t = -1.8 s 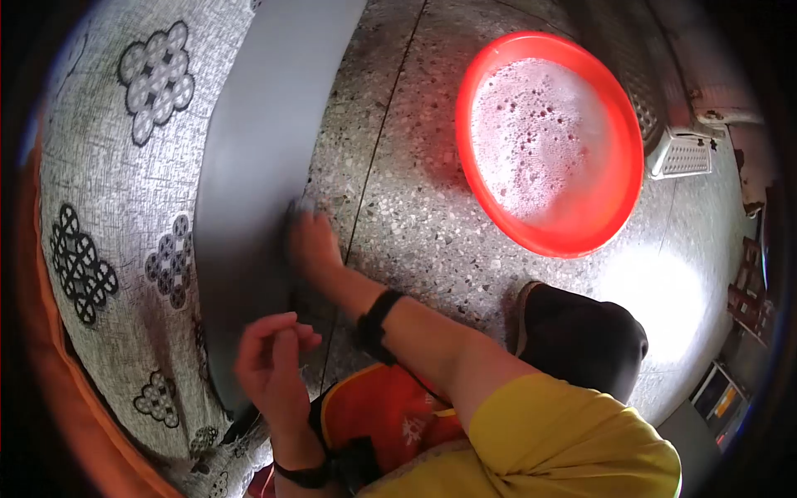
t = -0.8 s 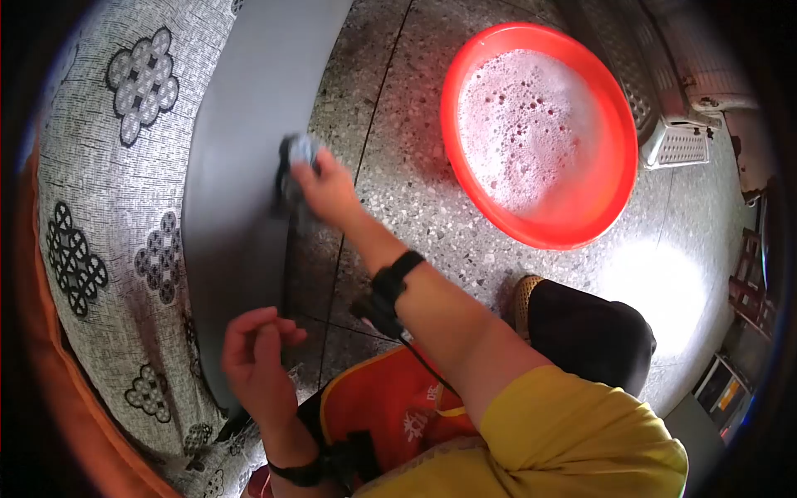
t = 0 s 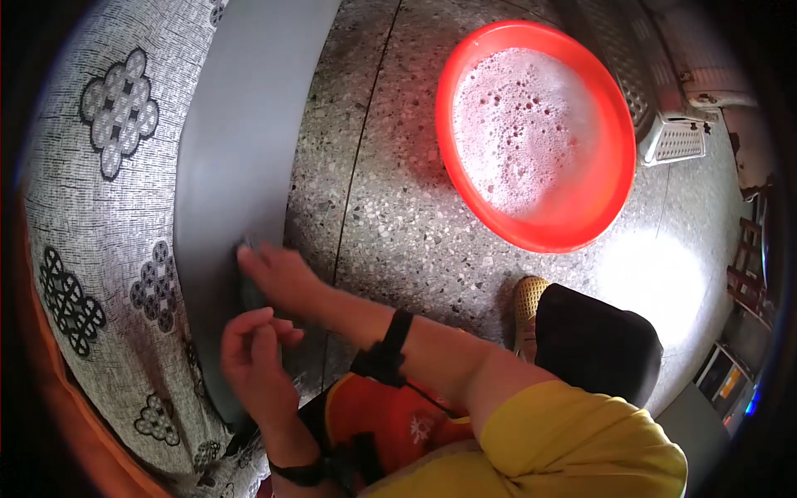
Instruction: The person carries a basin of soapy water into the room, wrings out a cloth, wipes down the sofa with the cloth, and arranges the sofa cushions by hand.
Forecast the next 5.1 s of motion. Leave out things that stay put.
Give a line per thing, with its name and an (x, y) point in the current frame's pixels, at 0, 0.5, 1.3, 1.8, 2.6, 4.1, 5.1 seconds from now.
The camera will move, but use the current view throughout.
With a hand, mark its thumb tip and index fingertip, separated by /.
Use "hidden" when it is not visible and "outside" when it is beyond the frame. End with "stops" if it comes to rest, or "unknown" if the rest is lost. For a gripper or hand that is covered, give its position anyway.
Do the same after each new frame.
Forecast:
grey cleaning cloth: (253, 268) (280, 295) (278, 431) (283, 358) (279, 364) (294, 449) (280, 451)
patterned sofa armrest cover: hidden hidden outside outside outside (216, 491) outside
left hand: (265, 325)/(267, 313) (247, 369)/(248, 359) (222, 465)/(216, 454) (287, 454)/(274, 434) (250, 491)/(246, 491) (246, 485)/(221, 495) (251, 488)/(238, 487)
right hand: (243, 249)/(254, 257) (272, 292)/(283, 279) (271, 404)/(272, 405) (271, 322)/(265, 332) (260, 351)/(261, 347) (277, 448)/(278, 447) (261, 459)/(258, 445)

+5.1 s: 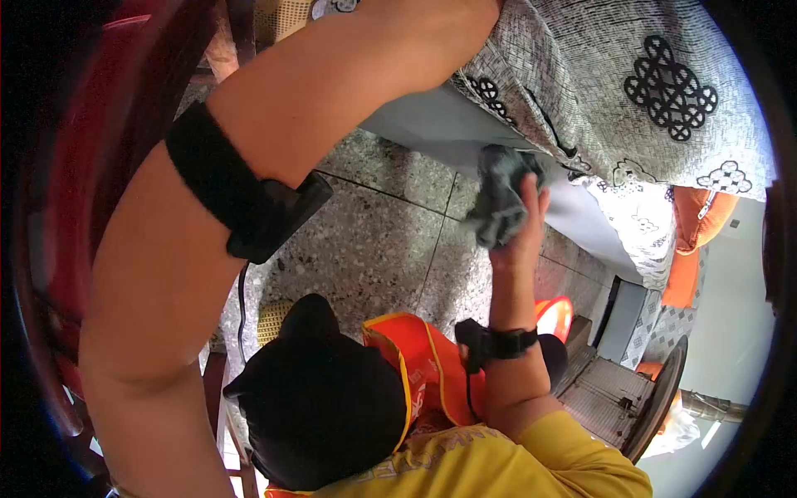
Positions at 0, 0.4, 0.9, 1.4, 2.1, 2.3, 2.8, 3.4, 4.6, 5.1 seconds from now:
grey cleaning cloth: (501, 193) (425, 134) (393, 138) (413, 168) (419, 167) (421, 178) (451, 253) (482, 266) hidden (754, 345)
patterned sofa armrest cover: (623, 93) (624, 80) outside outside hidden hidden outside hidden hidden hidden
left hand: (444, 30)/(469, 7) (439, 24)/(456, 5) outside unknown
right hand: (529, 175)/(515, 163) (442, 170)/(451, 143) (400, 174)/(415, 147) (440, 190)/(447, 172) (439, 200)/(442, 184) (443, 209)/(446, 193) (464, 215)/(461, 207) (501, 251)/(496, 228) unknown

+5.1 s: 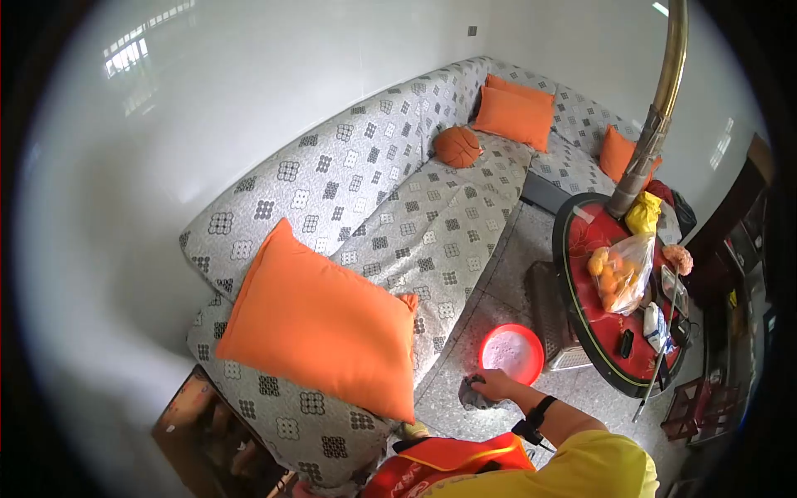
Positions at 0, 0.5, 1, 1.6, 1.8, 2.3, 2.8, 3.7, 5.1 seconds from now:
grey cleaning cloth: (477, 392) (449, 393) (426, 394) (381, 395) (337, 409) (291, 446) (288, 441) (288, 443) (307, 440)
patterned sofa armrest cover: (286, 417) (282, 409) (276, 390) (264, 379) (264, 383) (260, 373) (253, 367) (202, 368) (256, 397)
left hand: (296, 473)/(303, 466) (285, 470)/(281, 458) (259, 443)/(271, 438) (287, 417)/(280, 405) (284, 415)/(276, 407) (273, 414)/(270, 400) (211, 378)/(226, 391) (186, 337)/(177, 334) (217, 376)/(230, 379)
right hand: (472, 387)/(471, 378) (447, 384)/(451, 376) (420, 379)/(420, 370) (370, 381)/(369, 374) (331, 402)/(320, 379) (293, 450)/(289, 438) (288, 445)/(287, 437) (287, 436)/(288, 435) (316, 448)/(301, 428)

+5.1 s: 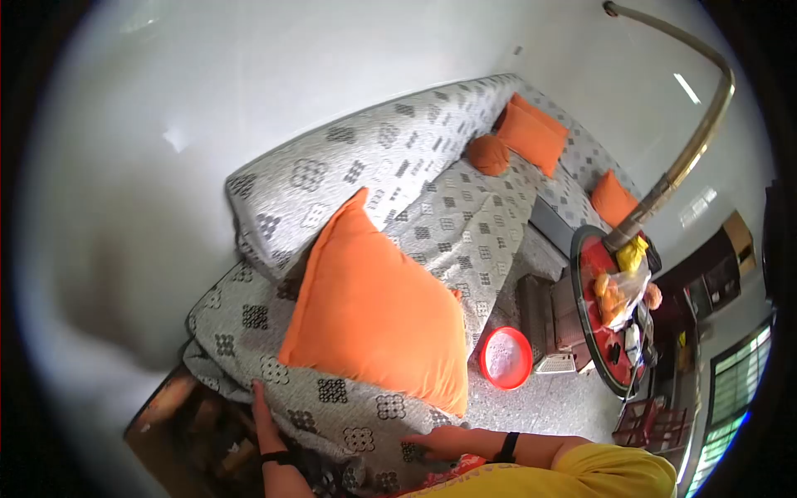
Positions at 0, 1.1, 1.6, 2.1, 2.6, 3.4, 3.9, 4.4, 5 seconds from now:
grey cleaning cloth: (415, 451) (474, 429) (513, 417) (576, 401) (601, 354) (611, 297) (615, 258) (615, 223) (602, 169)
patterned sofa armrest cover: (305, 405) (306, 405) (376, 423) (368, 426) (430, 418) stops
left hand: (258, 383)/(265, 382) (254, 407)/(254, 419) (330, 387)/(305, 371) (343, 410)/(322, 395) (413, 333)/(394, 334) (554, 208)/(548, 207) (572, 198)/(567, 198) (569, 145)/(565, 146) (547, 117)/(543, 117)
right hand: (430, 457)/(401, 439) (475, 429)/(464, 421) (511, 416)/(499, 409) (577, 396)/(571, 386) (603, 348)/(596, 344) (614, 296)/(612, 295) (616, 256)/(616, 260) (618, 223)/(617, 226) (605, 169)/(605, 171)

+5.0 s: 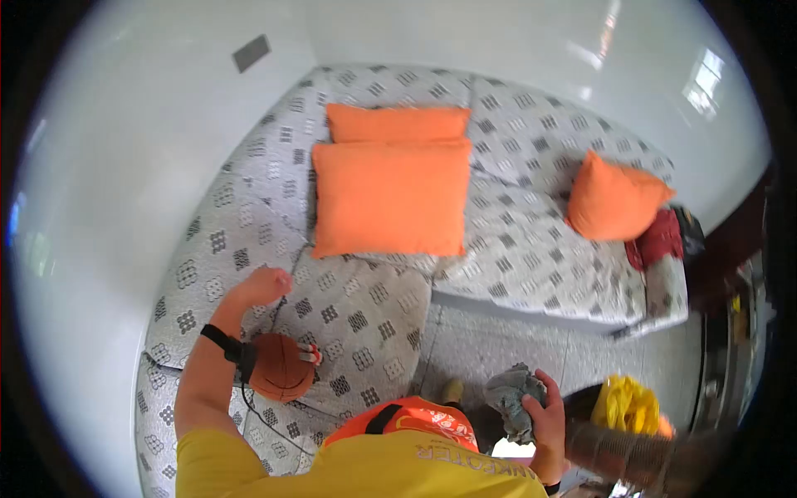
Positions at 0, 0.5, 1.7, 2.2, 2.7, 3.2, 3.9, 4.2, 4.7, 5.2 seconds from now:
grey cleaning cloth: (513, 398) (377, 263) (399, 422) (386, 430) (383, 432) (379, 439) (385, 407) (394, 409) (396, 402) (398, 392)
long patterned sofa back cushion: (162, 430) (162, 430) (177, 464) (191, 473) (186, 474) (179, 469) (148, 414) stops
patterned sofa back cushion: (212, 274) (212, 274) (212, 274) (212, 274) (212, 274) (212, 274) (208, 293) (207, 301) (207, 294) (209, 291)
left hand: (288, 288)/(287, 283) (340, 262)/(353, 261) (384, 431)/(384, 425) (373, 443)/(379, 439) (375, 442)/(371, 435) (377, 451)/(369, 447) (369, 423)/(371, 420) (373, 418)/(375, 424) (377, 411)/(388, 423) (383, 400)/(383, 392)
right hand: (526, 399)/(538, 372) (385, 257)/(370, 229) (137, 373)/(137, 361) (140, 382)/(142, 364) (137, 391)/(140, 370) (140, 387)/(141, 373) (142, 321)/(148, 307) (148, 329)/(148, 311) (145, 331)/(148, 312) (144, 323)/(147, 307)

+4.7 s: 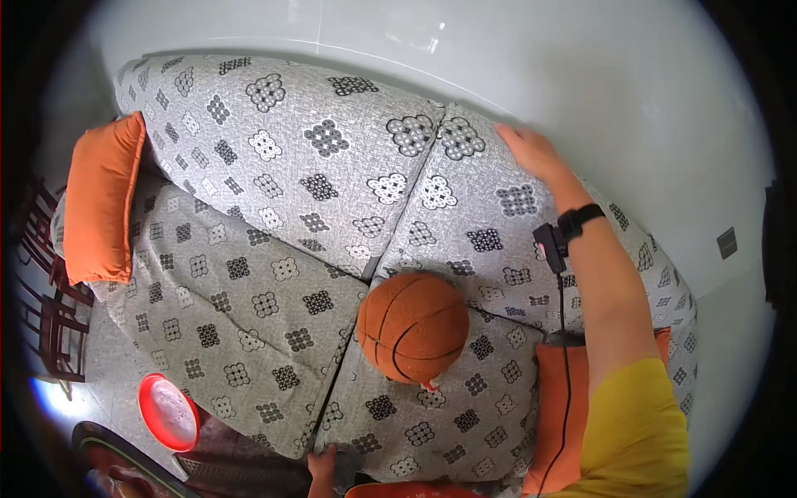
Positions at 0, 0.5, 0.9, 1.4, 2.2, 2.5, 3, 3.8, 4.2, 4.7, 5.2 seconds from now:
grey cleaning cloth: (347, 468) (369, 484) (385, 481) (374, 485) (361, 472) (427, 461) (606, 259) (599, 260) (598, 259) (597, 261) (584, 258)
left hand: (335, 447)/(313, 449) (355, 464)/(366, 463) (373, 465)/(374, 461) (358, 467)/(361, 463) (354, 467)/(357, 463) (432, 438)/(427, 425) (602, 244)/(629, 206) (592, 246)/(614, 202) (590, 244)/(611, 200) (589, 243)/(612, 201) (578, 241)/(605, 199)
right hand: (498, 128)/(513, 134) (500, 124)/(513, 130) (507, 128)/(504, 119) (505, 122)/(506, 125) (518, 148)/(525, 146) (657, 302)/(657, 294) (689, 333)/(685, 327) (669, 254)/(667, 253) (668, 247)/(664, 249) (670, 249)/(665, 248) (671, 253)/(664, 259)

